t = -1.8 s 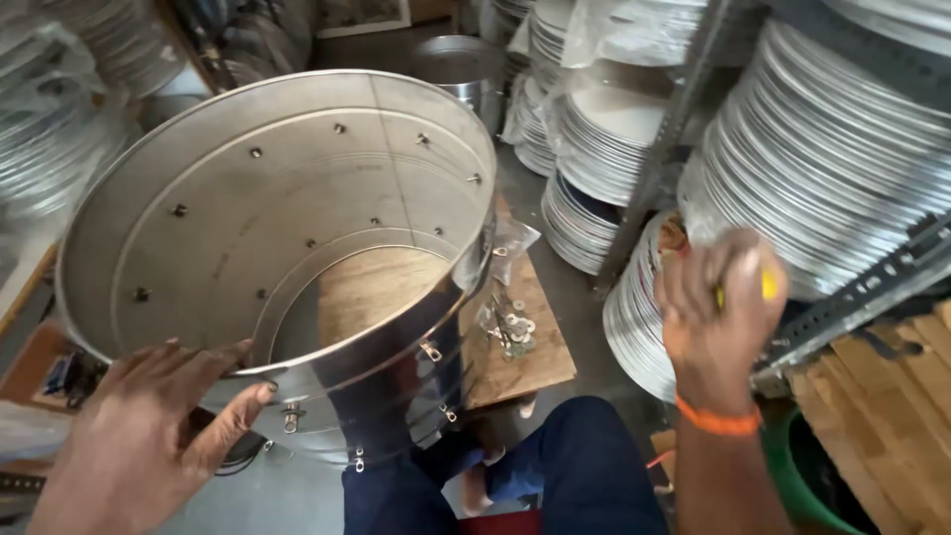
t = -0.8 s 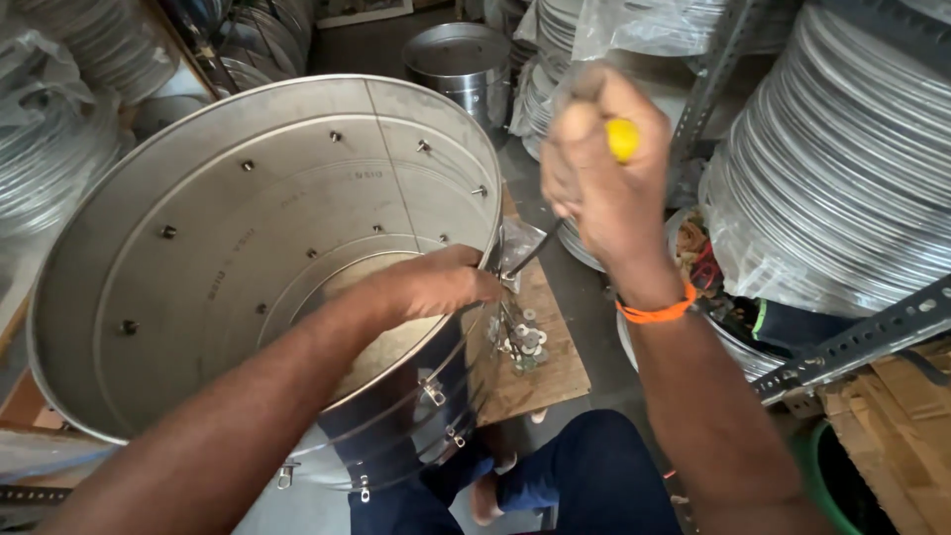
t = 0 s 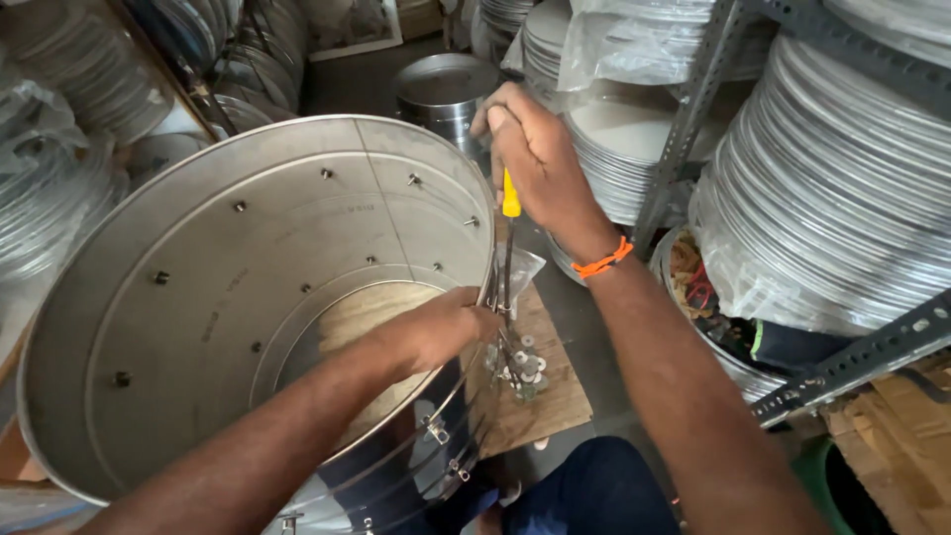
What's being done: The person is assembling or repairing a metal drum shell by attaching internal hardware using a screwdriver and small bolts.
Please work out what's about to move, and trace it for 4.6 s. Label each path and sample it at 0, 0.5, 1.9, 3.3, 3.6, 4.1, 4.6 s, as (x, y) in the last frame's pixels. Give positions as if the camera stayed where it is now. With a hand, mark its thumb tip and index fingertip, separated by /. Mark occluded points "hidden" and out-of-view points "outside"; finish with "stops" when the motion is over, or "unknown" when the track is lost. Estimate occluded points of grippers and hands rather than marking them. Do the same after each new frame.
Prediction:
large steel drum shell: (270, 315) (264, 308) (267, 327) (262, 334) (260, 333) (261, 332) (269, 353)
yellow-handled screwdriver: (511, 215) (515, 226) (507, 353) (501, 384) (497, 380) (500, 391) (573, 439)
left hand: (496, 327)/(498, 321) (497, 329)/(494, 336) (494, 281)/(477, 281) (490, 276)/(473, 272) (492, 276)/(472, 276) (490, 270)/(473, 271) (441, 273)/(403, 289)
right hand: (496, 113)/(483, 135) (508, 165)/(496, 180) (484, 399)/(512, 363) (499, 413)/(504, 403) (494, 404)/(499, 399) (493, 411)/(497, 412) (569, 456)/(569, 454)

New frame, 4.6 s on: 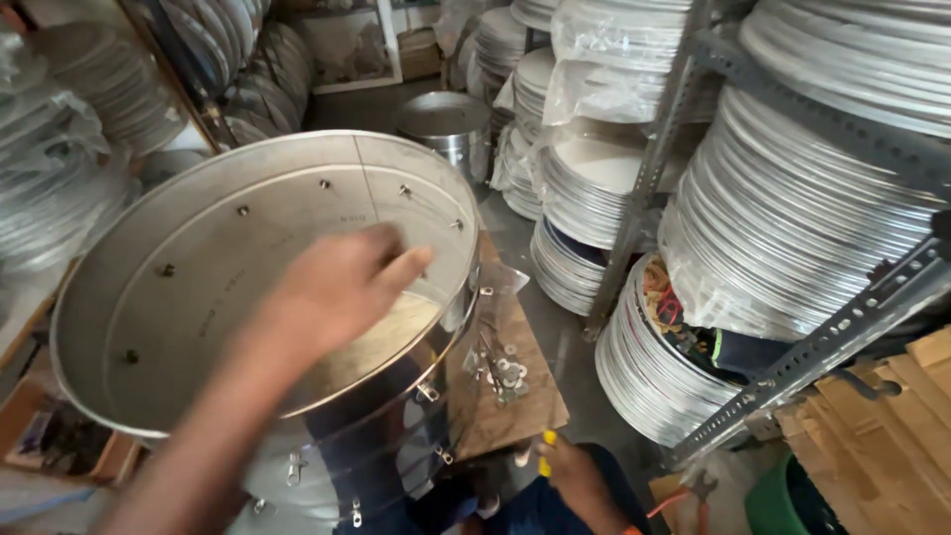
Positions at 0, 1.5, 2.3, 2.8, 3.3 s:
large steel drum shell: (275, 320) (275, 320) (267, 293) (269, 291) (267, 300)
yellow-handled screwdriver: (548, 434) (637, 341) (571, 192) (504, 181) (506, 274)
left hand: (426, 252)/(393, 270) (401, 280)/(393, 274) (459, 300)/(462, 296) (465, 302)/(466, 292) (467, 302)/(464, 292)
right hand: (544, 450)/(545, 448) (653, 341)/(661, 325) (601, 161)/(611, 145) (506, 146)/(519, 96) (512, 265)/(506, 265)

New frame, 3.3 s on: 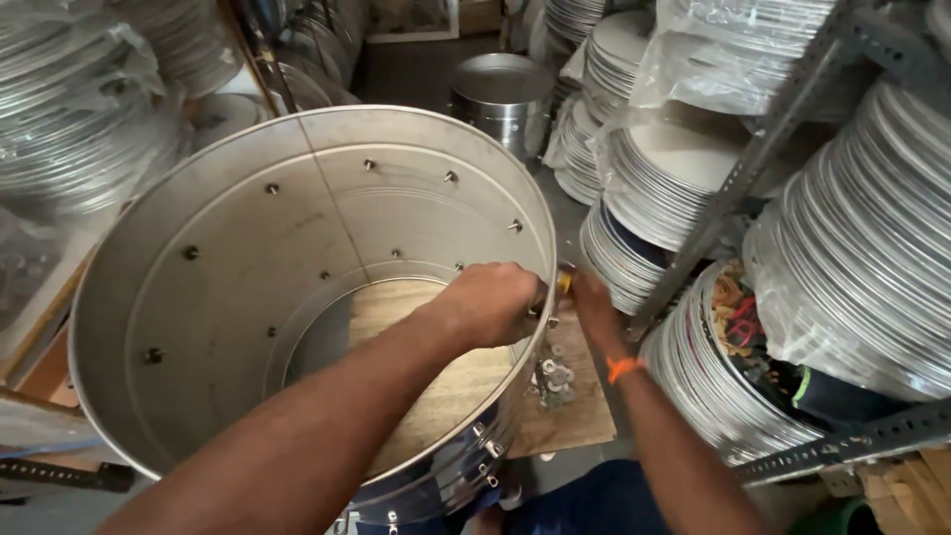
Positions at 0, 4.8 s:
large steel drum shell: (315, 305) (389, 256)
left hand: (531, 323)/(527, 311) (479, 378)/(485, 346)

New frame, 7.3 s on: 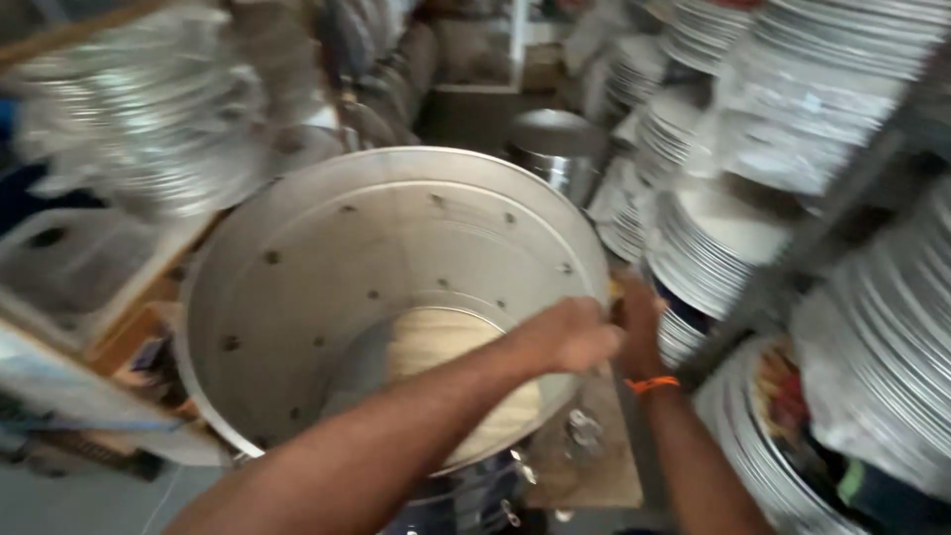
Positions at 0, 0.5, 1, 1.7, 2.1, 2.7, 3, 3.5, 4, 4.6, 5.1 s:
large steel drum shell: (398, 327) (369, 321) (371, 319) (381, 335) (371, 329) (362, 325) (358, 323) (361, 316) (369, 325) stops
yellow-handled screwdriver: (617, 309) (571, 418) (566, 445) (558, 476) (567, 489) (570, 479) (575, 481) (640, 389) (645, 398) (651, 303) (617, 239)
left hand: (615, 335)/(601, 344) (609, 319)/(585, 325) (610, 317)/(588, 325) (612, 327)/(585, 325) (609, 323)/(582, 328) (608, 311)/(577, 325) (608, 300)/(578, 320) (594, 300)/(578, 322) (584, 386)/(576, 378) (587, 365)/(563, 368) (578, 372)/(552, 381)
right hand: (609, 301)/(610, 279) (560, 450)/(569, 443) (557, 477)/(561, 489) (551, 515)/(544, 532) outside outside/(545, 519) (530, 512)/(552, 502) (601, 350)/(601, 346) (607, 344)/(628, 364) (628, 247)/(644, 269) (607, 162)/(610, 193)

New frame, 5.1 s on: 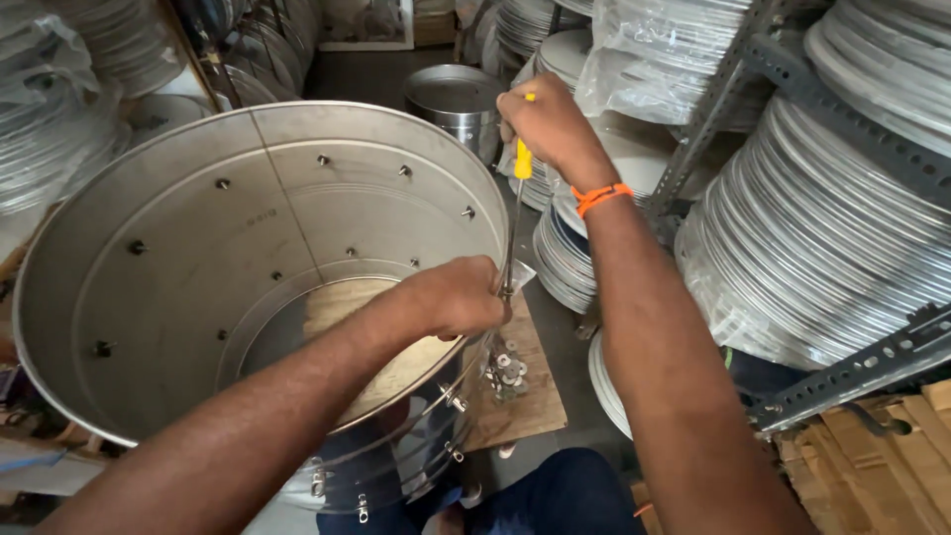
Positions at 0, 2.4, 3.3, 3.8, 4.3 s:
large steel drum shell: (272, 297) (307, 312) (346, 302) (341, 299) (365, 278)
yellow-handled screwdriver: (522, 181) (513, 419) (516, 400) (540, 300) (545, 312)
right hand: (503, 102)/(510, 135) (480, 422)/(487, 395) (484, 340)/(486, 350) (506, 297)/(510, 314) (514, 308)/(517, 306)

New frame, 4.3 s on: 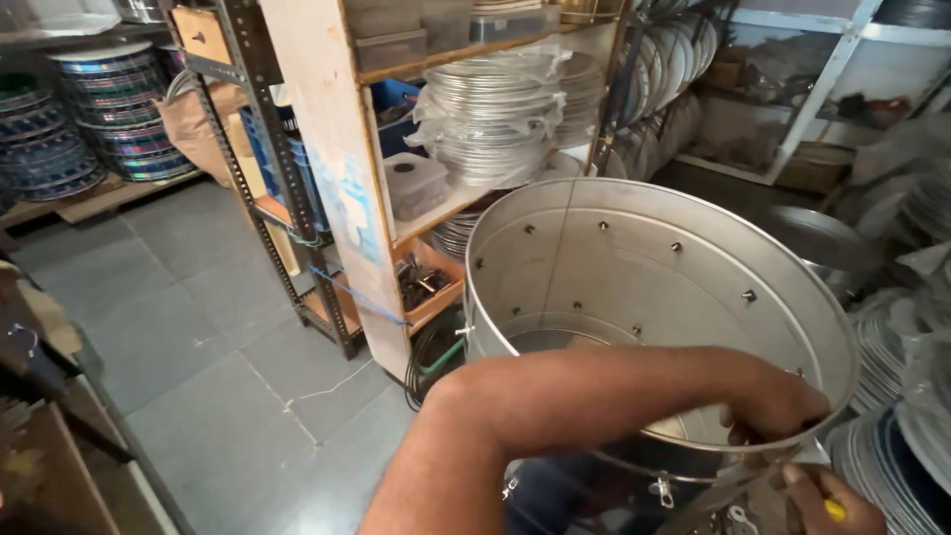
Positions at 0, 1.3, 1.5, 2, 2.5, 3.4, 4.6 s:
large steel drum shell: (654, 342) (576, 311) stops
yellow-handled screwdriver: (829, 507) (823, 492) (837, 515) outside outside (950, 498) outside
left hand: (781, 452)/(782, 451) (758, 448)/(764, 460) stops
right hand: (788, 473)/(790, 474) (809, 499)/(843, 494) (802, 484)/(828, 497) outside outside outside outside

